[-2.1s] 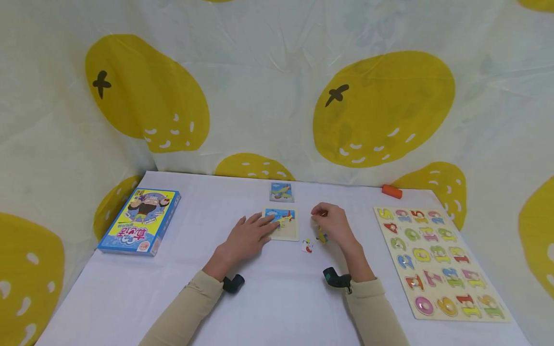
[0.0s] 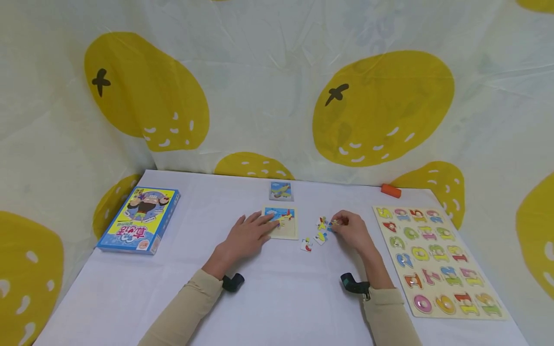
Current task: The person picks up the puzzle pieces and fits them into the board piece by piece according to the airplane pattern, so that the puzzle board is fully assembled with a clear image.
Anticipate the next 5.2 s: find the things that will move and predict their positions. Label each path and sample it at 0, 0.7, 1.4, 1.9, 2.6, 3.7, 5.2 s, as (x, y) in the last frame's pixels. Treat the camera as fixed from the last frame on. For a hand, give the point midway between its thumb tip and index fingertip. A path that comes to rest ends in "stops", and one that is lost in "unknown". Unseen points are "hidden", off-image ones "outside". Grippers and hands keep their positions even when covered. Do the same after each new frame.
blue and yellow puzzle piece: (332, 226) (315, 215) (292, 222) stops
right hand: (338, 224) (316, 217) (297, 219) (294, 217) (296, 223) (308, 215) (304, 241)

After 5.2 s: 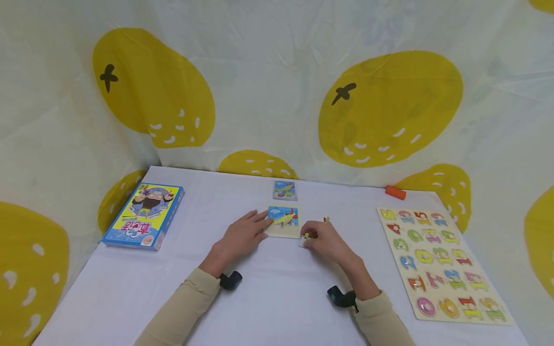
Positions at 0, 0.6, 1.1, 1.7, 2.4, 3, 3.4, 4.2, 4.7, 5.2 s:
white puzzle piece with red patch: (306, 238) (288, 231) (278, 228) (275, 229) stops
yellow puzzle piece with dark red patch: (326, 220) (326, 220) (326, 220) (326, 220) (326, 220) (326, 220) (326, 221) (327, 223) (325, 223) (317, 227)
right hand: (307, 241) (293, 230) (283, 225) (280, 228) (283, 227) (300, 225) (322, 220) (331, 224) (330, 225) (324, 227)

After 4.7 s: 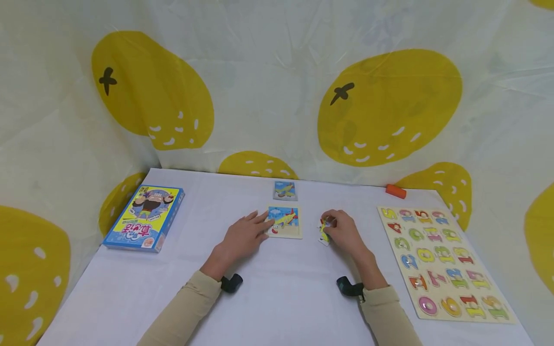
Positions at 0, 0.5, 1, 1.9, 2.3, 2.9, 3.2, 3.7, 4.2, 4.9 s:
yellow puzzle piece with dark red patch: (325, 223) (317, 227) (308, 227) (282, 227) stops
right hand: (330, 224) (324, 227) (317, 231) (293, 228) (294, 226) (292, 226) (292, 227) (293, 229) (293, 230) (304, 229)

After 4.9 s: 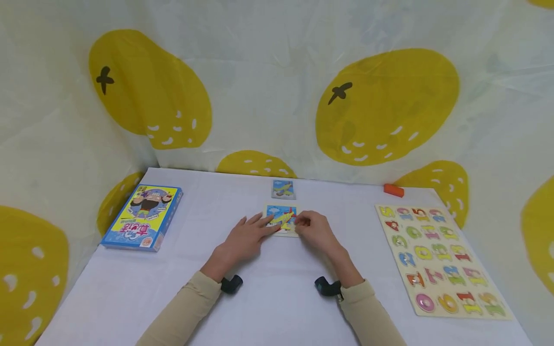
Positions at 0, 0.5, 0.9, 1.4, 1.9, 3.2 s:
yellow and white puzzle piece with blue tab: (324, 234) (325, 233) (322, 236) (317, 236) (306, 230) (290, 228)
right hand: (302, 227) (323, 234) (326, 239) (324, 236) (314, 229) (300, 227)

